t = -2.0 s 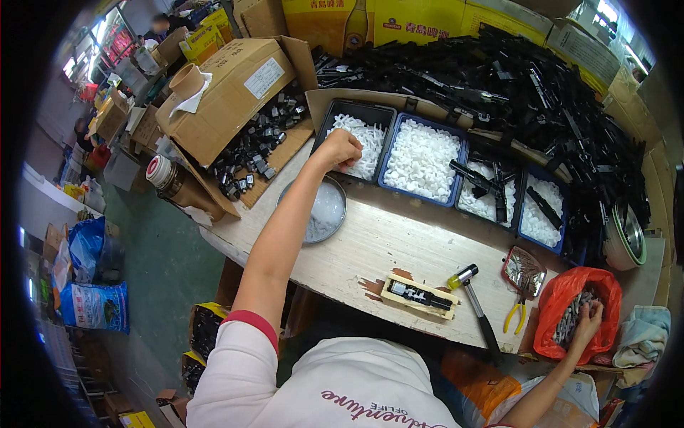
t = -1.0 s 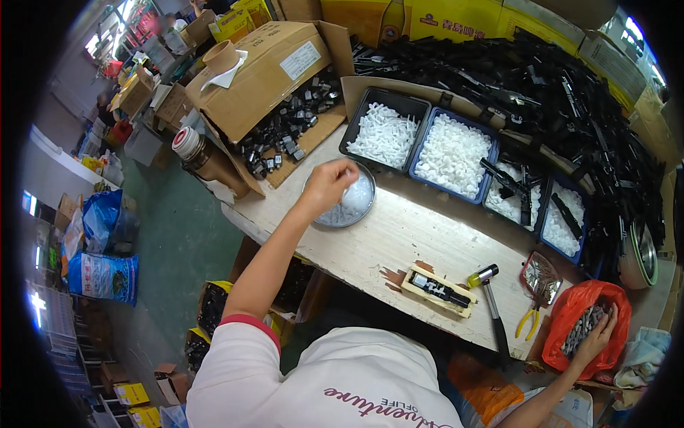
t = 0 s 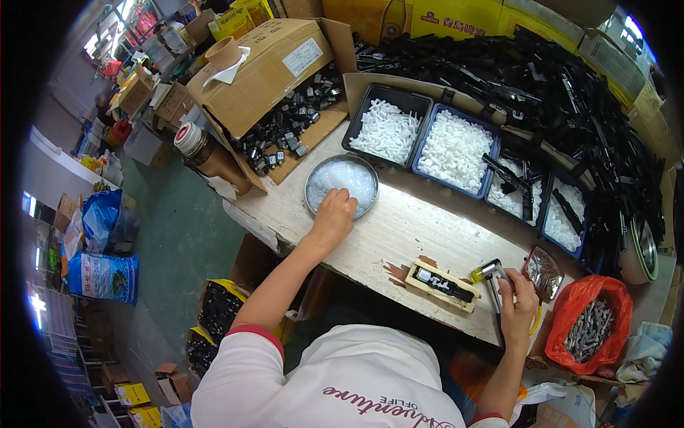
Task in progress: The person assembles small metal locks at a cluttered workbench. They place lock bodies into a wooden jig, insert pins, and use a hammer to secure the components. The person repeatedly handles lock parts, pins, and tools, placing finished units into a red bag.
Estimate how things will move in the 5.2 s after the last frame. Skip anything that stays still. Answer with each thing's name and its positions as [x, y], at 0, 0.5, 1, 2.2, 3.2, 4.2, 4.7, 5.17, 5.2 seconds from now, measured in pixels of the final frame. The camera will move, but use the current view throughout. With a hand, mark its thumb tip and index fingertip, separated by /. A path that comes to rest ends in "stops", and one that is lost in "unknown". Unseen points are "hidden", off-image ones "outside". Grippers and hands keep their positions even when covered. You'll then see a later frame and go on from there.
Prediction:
gray metal rod: [502, 274] [452, 268] [451, 276] [464, 292] stops
white plastic pin: [370, 218] [414, 248] [434, 271] hidden hidden hidden hidden hidden hidden
left hand: [349, 209]/[349, 209] [411, 251]/[414, 246] [432, 268]/[435, 268] [438, 293]/[449, 274] [435, 291]/[444, 288] [433, 293]/[443, 289] stops
right hand: [504, 283]/[509, 274] [455, 278]/[454, 267] [453, 286]/[455, 273] [472, 295]/[470, 298] [466, 294]/[473, 297] [461, 294]/[471, 300] [566, 222]/[573, 210] [561, 211]/[561, 203] [556, 208]/[556, 200]

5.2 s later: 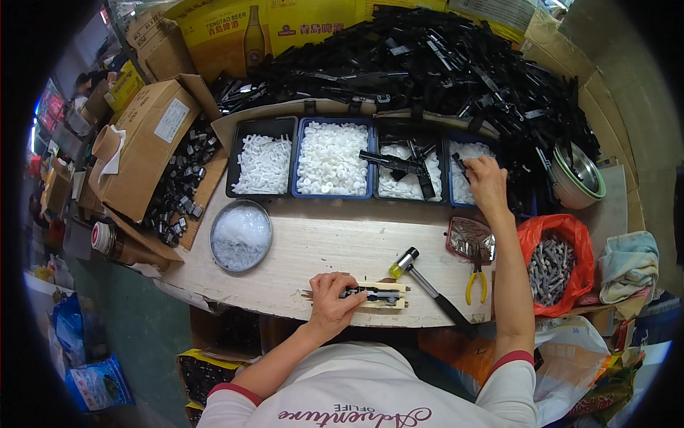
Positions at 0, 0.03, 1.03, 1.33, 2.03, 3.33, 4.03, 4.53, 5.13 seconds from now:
yellow-tipped mallet: [426, 287] [426, 287] [426, 287] [426, 287] [426, 287] [428, 314] [414, 307] [390, 298] [374, 316]
black lock cover: hidden hidden hidden [459, 61] [361, 289] [360, 297] stops
left hand: [358, 302]/[364, 297] [358, 303]/[364, 297] [358, 305]/[365, 301] [361, 304]/[366, 299] [343, 305]/[335, 281] [338, 302]/[371, 296] [340, 296]/[361, 273] [340, 300]/[331, 269] [313, 303]/[315, 262]
right hand: [469, 172]/[466, 165] [463, 172]/[459, 164] [483, 78]/[488, 74] [456, 73]/[457, 63] [359, 298]/[359, 282] [422, 308]/[422, 297] [407, 299]/[417, 301] [366, 287]/[379, 288] [360, 310]/[368, 308]

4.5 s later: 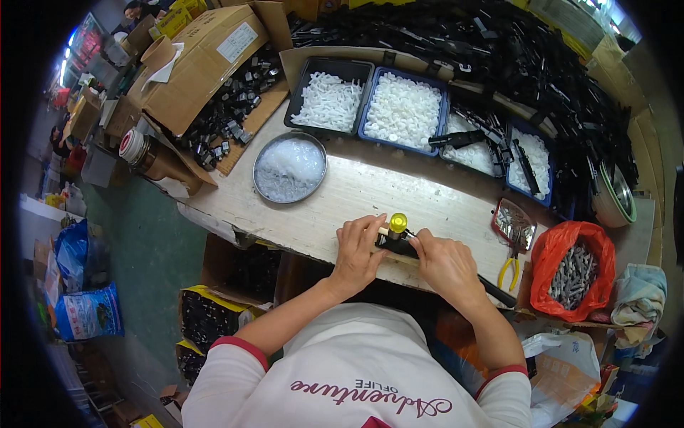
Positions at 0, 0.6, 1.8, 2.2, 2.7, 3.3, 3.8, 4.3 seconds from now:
yellow-tipped mallet: [444, 255] [424, 270] [481, 260] stops
yellow-handled pliers: [511, 265] [511, 265] [494, 270] [431, 271] [422, 277] [410, 285] [485, 257] [495, 260]
black lock body: [401, 248] [401, 248] [389, 260] [375, 263] [374, 257] [350, 288] hidden hidden
black lock cover: [402, 245] [402, 245] [388, 260] [375, 263] [375, 257] [350, 286] hidden hidden
left hand: [381, 252]/[384, 216] [352, 250]/[368, 206] [396, 237]/[402, 227] [389, 250]/[396, 241] [390, 256]/[399, 243] [371, 265]/[383, 272] [260, 255]/[252, 244] [251, 142]/[247, 134]
right hand: [417, 241]/[428, 246] [405, 264]/[413, 263] [485, 270]/[494, 270] [427, 288]/[434, 281] [429, 292]/[425, 276] [427, 298]/[416, 288] [478, 261]/[482, 252] [511, 239]/[515, 237]

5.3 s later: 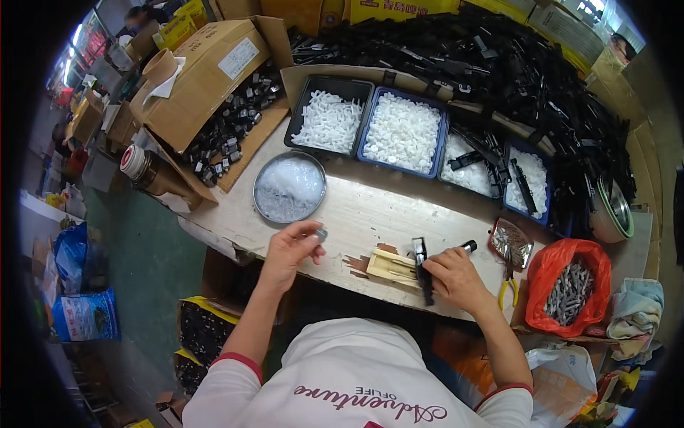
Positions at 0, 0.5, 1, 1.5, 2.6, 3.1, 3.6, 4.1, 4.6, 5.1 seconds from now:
black lock housing half: [423, 272] [399, 263] [405, 194] stops
black lock body: hidden hidden hidden [520, 196] [402, 268] [420, 271] stops
small metal latch block: [320, 234] [345, 251] [336, 252] [343, 252] hidden [384, 263] stops
small white plastic piece: hidden hidden hidden hidden hidden hidden hidden [395, 127] [398, 132] [415, 260]
left hand: [313, 238]/[319, 226] [338, 254]/[344, 244] [329, 254]/[332, 245] [336, 254]/[341, 246] [388, 259]/[385, 254] [387, 246]/[385, 241] [407, 131]/[402, 121] [395, 132]/[397, 125] [399, 140]/[400, 133] [413, 265]/[418, 245]
right hand: [434, 278]/[427, 268] [411, 273]/[402, 253] [480, 182]/[477, 168] [509, 206]/[517, 193] [406, 271]/[404, 258] [444, 257]/[446, 247] [500, 237]/[503, 231] [503, 236]/[506, 231] [512, 236]/[512, 231] [432, 255]/[431, 250]

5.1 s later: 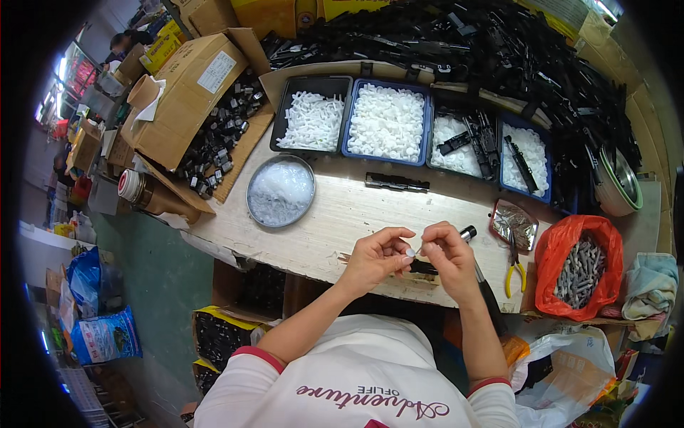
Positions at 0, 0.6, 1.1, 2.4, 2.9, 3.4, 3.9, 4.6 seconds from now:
small white plastic piece: [410, 253] [406, 251] hidden [392, 263] [392, 263] hidden hidden hidden
small white plastic piece: hidden hidden hidden hidden [446, 130] [424, 242] [417, 260] hidden
left hand: [410, 257]/[413, 236] [402, 261]/[406, 244] [390, 256]/[393, 242] [449, 133]/[452, 133] [446, 132]/[447, 132] [419, 245]/[426, 236] [414, 263]/[420, 256] [396, 267]/[399, 249]
right hand: [428, 245]/[427, 240] [415, 254]/[416, 248] [406, 257]/[408, 254] [508, 219]/[509, 216] [509, 219]/[508, 215] [489, 234]/[488, 232] [425, 253]/[427, 252] [417, 267]/[418, 262]

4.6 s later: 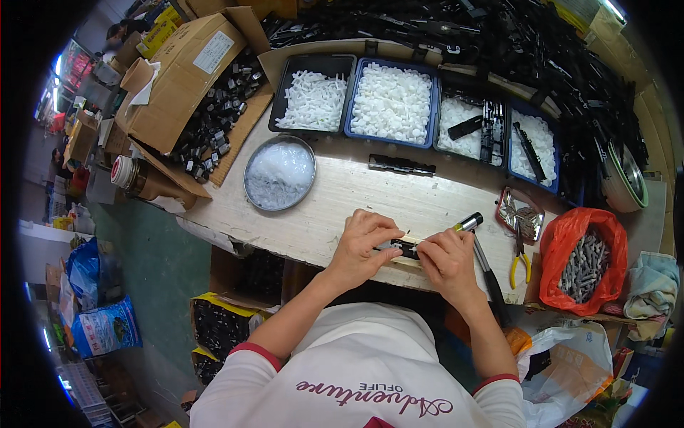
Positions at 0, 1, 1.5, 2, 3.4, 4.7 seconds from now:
small white plastic piece: hidden hidden hidden [508, 175] [426, 249] hidden
left hand: [399, 254]/[402, 235] [461, 214]/[460, 205] [510, 167]/[510, 163] [509, 170]/[507, 177] [422, 248]/[427, 248] [401, 258]/[400, 254]
right hand: [421, 254]/[422, 249] [521, 218]/[523, 215] [512, 211]/[510, 206] [517, 213]/[517, 211] [450, 247]/[448, 244] [418, 256]/[417, 253]

